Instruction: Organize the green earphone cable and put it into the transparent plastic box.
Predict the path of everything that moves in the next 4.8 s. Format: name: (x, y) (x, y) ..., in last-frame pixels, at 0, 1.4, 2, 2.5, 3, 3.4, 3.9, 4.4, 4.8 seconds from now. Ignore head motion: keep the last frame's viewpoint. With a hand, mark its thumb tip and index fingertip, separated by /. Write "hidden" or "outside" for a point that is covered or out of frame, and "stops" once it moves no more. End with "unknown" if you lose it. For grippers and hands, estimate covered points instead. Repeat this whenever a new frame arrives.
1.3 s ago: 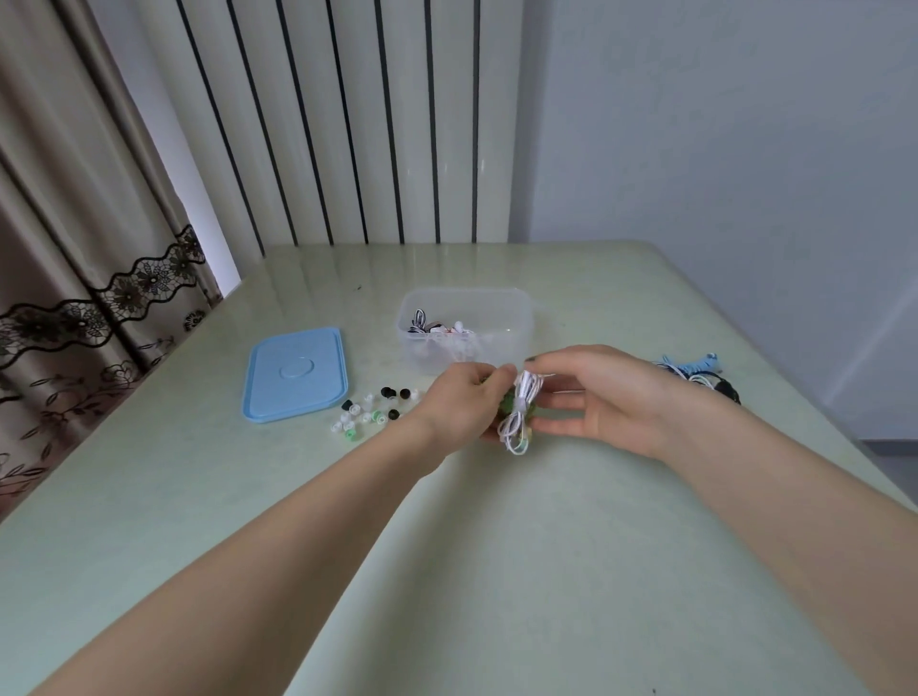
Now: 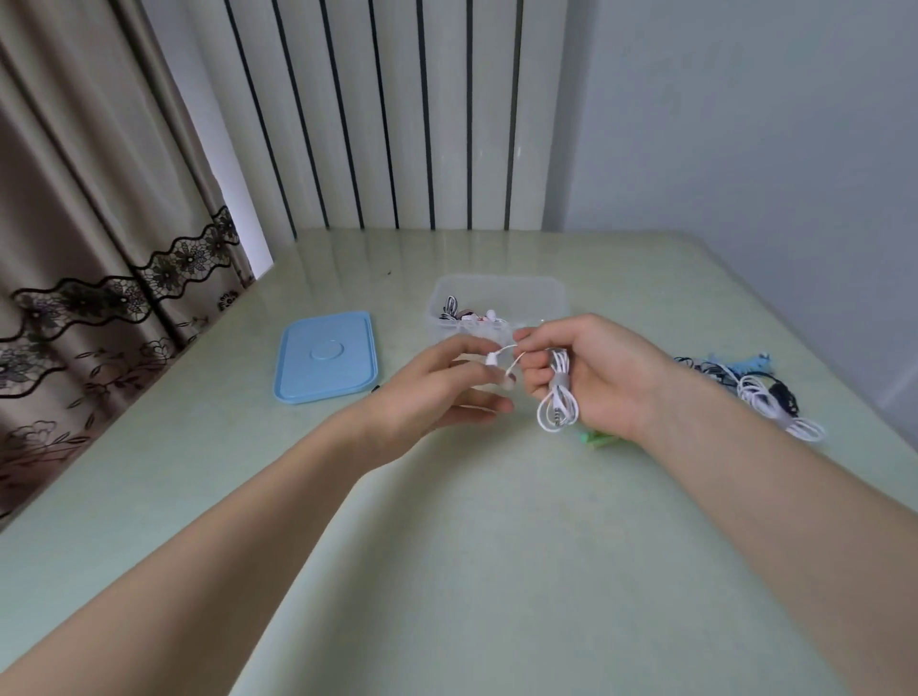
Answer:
white earphones: (556, 387) (520, 452) (523, 453) (565, 452) (560, 448) (548, 442) (551, 442) (557, 445) (561, 446)
white silicone ear tip: hidden (379, 409) (381, 411) (411, 407) (445, 403) (473, 400) (475, 398) (485, 401) (491, 406)
white silicone ear tip: hidden hidden hidden (482, 421) (500, 431) stops
left hand: (496, 377)/(503, 365) (369, 415)/(375, 408) (373, 413)/(378, 411) (472, 419)/(474, 423) (475, 416)/(477, 416) (474, 408)/(469, 400) (474, 408)/(473, 397) (482, 411)/(483, 402) (486, 411)/(489, 404)
right hand: (517, 353)/(523, 337) (468, 395)/(460, 389) (471, 395)/(461, 390) (506, 389)/(496, 387) (508, 389)/(501, 386) (493, 394)/(491, 397) (492, 395)/(493, 402) (504, 399)/(502, 398) (506, 400)/(506, 403)

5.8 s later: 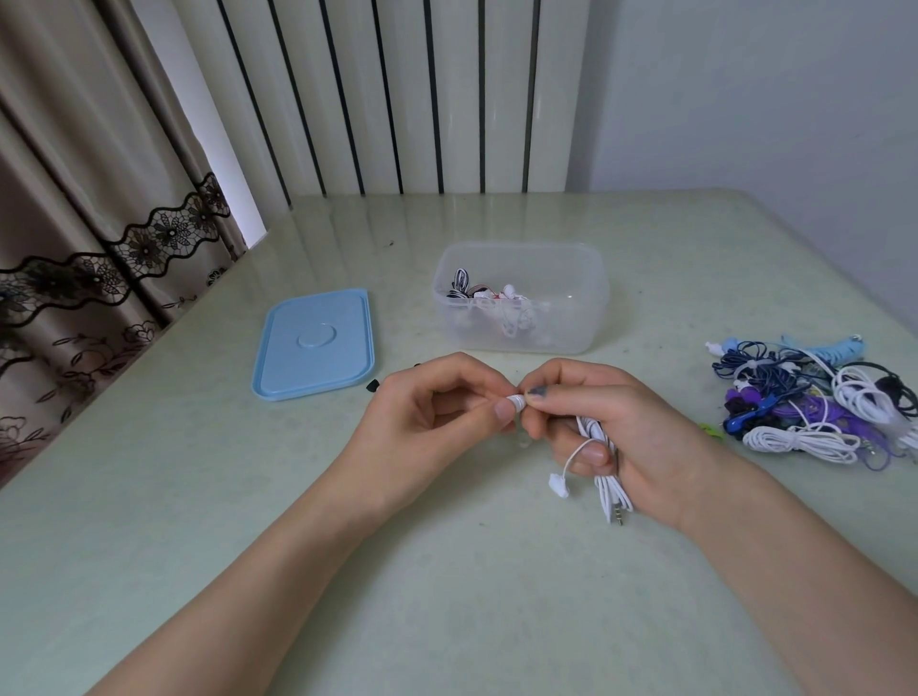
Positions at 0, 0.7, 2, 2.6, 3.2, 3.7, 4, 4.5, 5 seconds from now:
white earphones: (604, 464) (596, 458) (594, 468) (592, 471) (594, 473) (603, 466) (607, 468) (595, 440) (564, 275)
white silicone ear tip: (515, 403) (524, 379) hidden hidden hidden hidden hidden hidden hidden
white silicone ear tip: (524, 439) hidden (529, 440) (498, 398) (502, 397) (516, 403) (519, 405) (488, 369) hidden
left hand: (506, 401)/(508, 403) (550, 473)/(523, 423) (522, 442)/(527, 441) (511, 401)/(499, 401) (508, 407)/(514, 403) (516, 415)/(515, 406) (514, 414)/(513, 407) (492, 371)/(488, 378) (510, 235)/(515, 227)
right hand: (531, 400)/(524, 403) (538, 382)/(525, 379) (539, 392)/(516, 383) (532, 388)/(521, 385) (529, 393)/(524, 388) (531, 400)/(530, 401) (533, 400)/(530, 403) (520, 362)/(511, 376) (537, 226)/(538, 233)

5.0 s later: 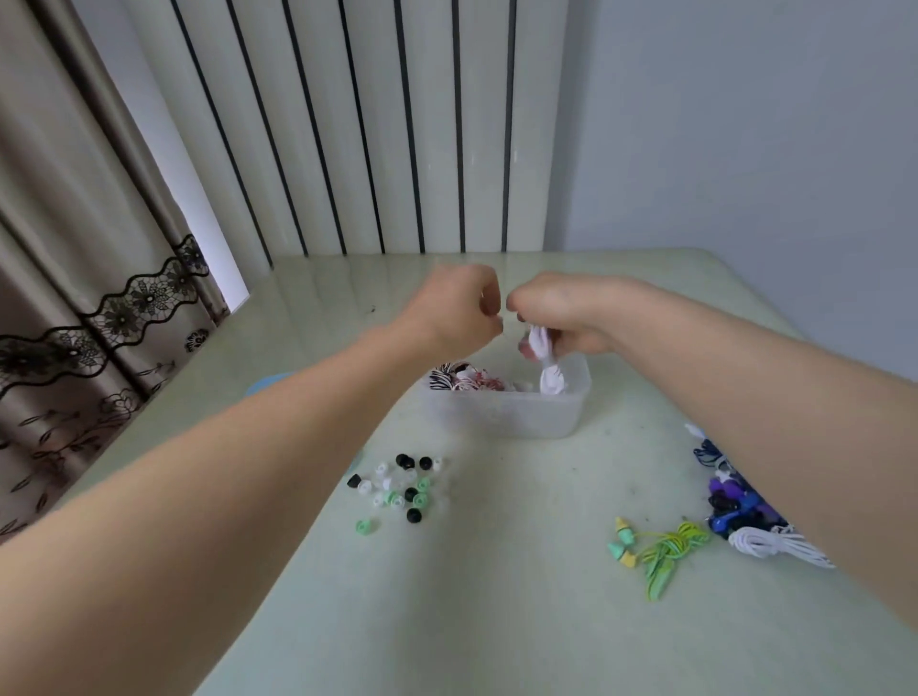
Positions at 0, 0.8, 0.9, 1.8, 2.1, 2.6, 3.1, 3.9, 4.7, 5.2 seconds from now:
green and yellow earphones: (667, 550) (667, 550) (667, 550) (688, 657) (591, 609) (554, 549) (574, 556) (608, 551) (594, 571) (614, 569)
left hand: (491, 319)/(496, 313) (444, 396)/(452, 403) (401, 433)/(421, 440) (414, 487)/(418, 492) (413, 487)/(417, 489) (415, 467)/(428, 462) (415, 457)/(419, 462) (507, 481)/(519, 490) (506, 468)/(521, 481) (520, 488)/(523, 481)
right hand: (518, 310)/(518, 320) (652, 516)/(635, 511) (670, 543)/(636, 522) (614, 557)/(607, 557) (534, 506)/(533, 494) (503, 474)/(485, 451) (513, 473)/(497, 449) (546, 462)/(537, 466) (540, 469)/(531, 471) (542, 466)/(539, 480)

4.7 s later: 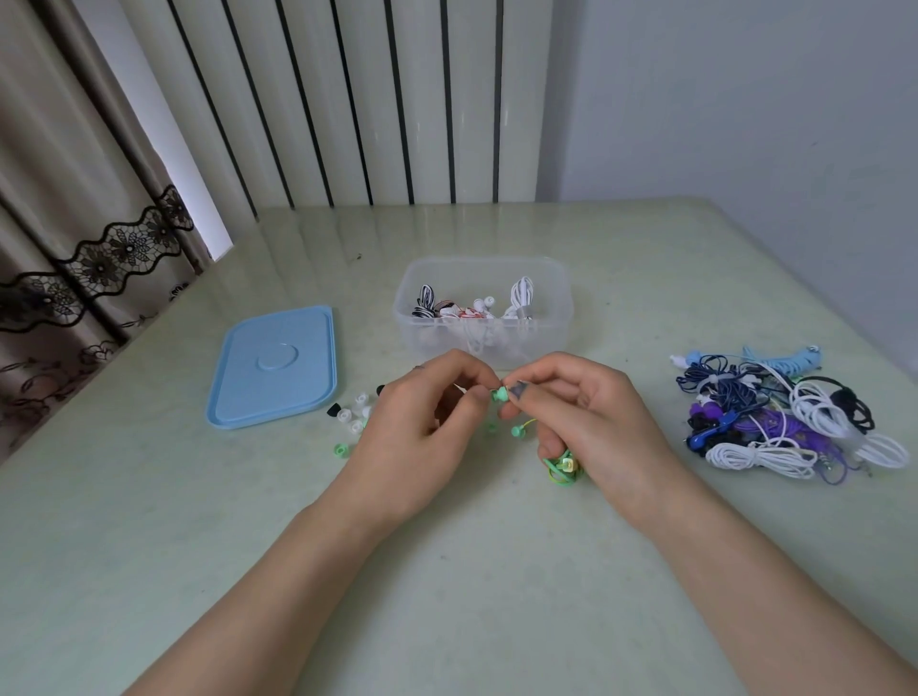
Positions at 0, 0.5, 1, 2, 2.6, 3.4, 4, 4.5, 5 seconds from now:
green and yellow earphones: (561, 464) (579, 458) (606, 454) (607, 456) (603, 457) (607, 443) (547, 451) (560, 448) (560, 456)
left hand: (483, 389)/(498, 400) (497, 407)/(499, 398) (506, 408)/(511, 400) (496, 410)/(505, 400) (506, 397)/(503, 397) (518, 436)/(506, 417) (480, 383)/(483, 397) (483, 431)/(498, 422) (492, 407)/(493, 408)
right hand: (518, 390)/(508, 392) (519, 386)/(515, 399) (528, 391)/(532, 393) (522, 395)/(530, 400) (517, 395)/(523, 400) (526, 381)/(530, 385) (496, 408)/(496, 385) (513, 395)/(505, 379) (515, 395)/(502, 388)

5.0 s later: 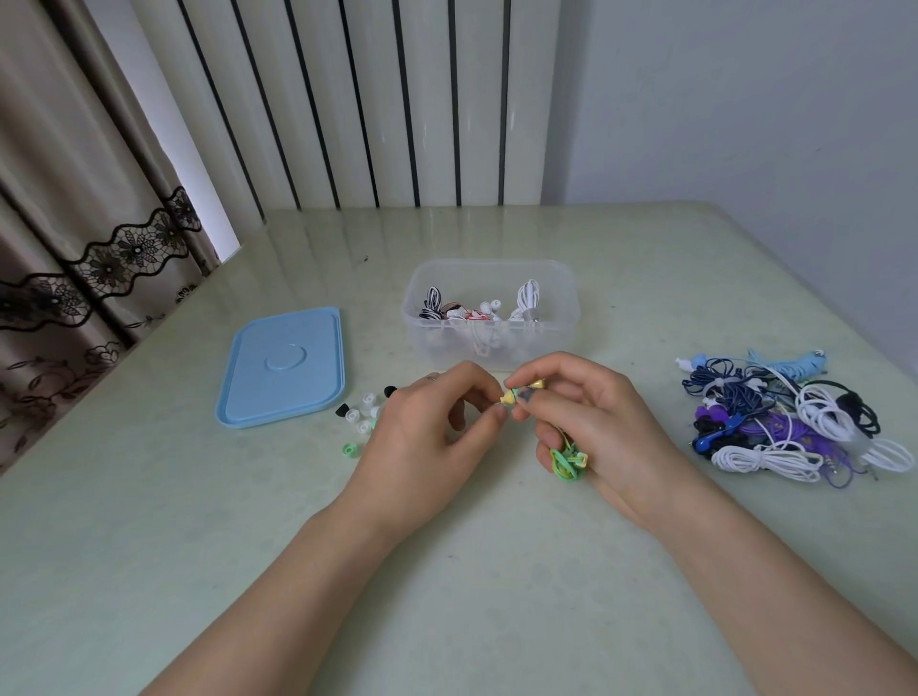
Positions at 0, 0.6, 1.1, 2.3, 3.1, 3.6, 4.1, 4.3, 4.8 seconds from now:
green and yellow earphones: (567, 459) (561, 463) (578, 468) (610, 461) (583, 466) (593, 465) (595, 465) (599, 464) (611, 470)
green silicone ear tip: hidden (494, 399) (503, 403) (506, 408) (494, 401) (497, 404) (499, 404) (500, 406) (500, 422)
right hand: (522, 398)/(509, 391) (513, 398)/(506, 389) (518, 399)/(512, 395) (522, 408)/(526, 399) (512, 402)/(516, 393) (514, 404)/(519, 393) (516, 403)/(520, 395) (516, 404)/(522, 395) (521, 422)/(524, 413)

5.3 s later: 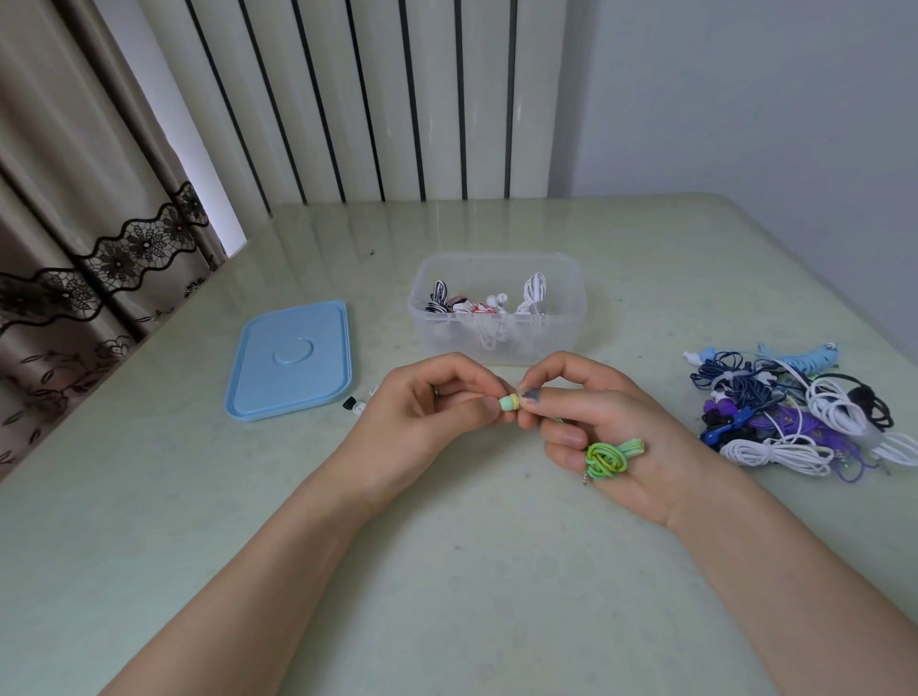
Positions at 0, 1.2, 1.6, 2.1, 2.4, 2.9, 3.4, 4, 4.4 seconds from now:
green and yellow earphones: (607, 459) (633, 444) (630, 439) (650, 443) (646, 444) (638, 441) (633, 441) (635, 443) (645, 444)
green silicone ear tip: (506, 403) (521, 386) (522, 378) (534, 382) (531, 381) (528, 380) (526, 379) (522, 384) (531, 378)
left hand: (490, 406)/(499, 404) (512, 388)/(503, 386) (510, 381)/(510, 382) (541, 393)/(531, 392) (526, 386)/(517, 392) (504, 376)/(522, 374) (506, 387)/(505, 391) (512, 389)/(497, 393) (524, 385)/(530, 375)
right hand: (520, 402)/(526, 394) (542, 401)/(531, 385) (538, 390)/(530, 375) (539, 386)/(518, 378) (539, 390)/(522, 378) (539, 386)/(531, 375) (542, 391)/(531, 377) (548, 397)/(533, 385) (535, 384)/(514, 381)

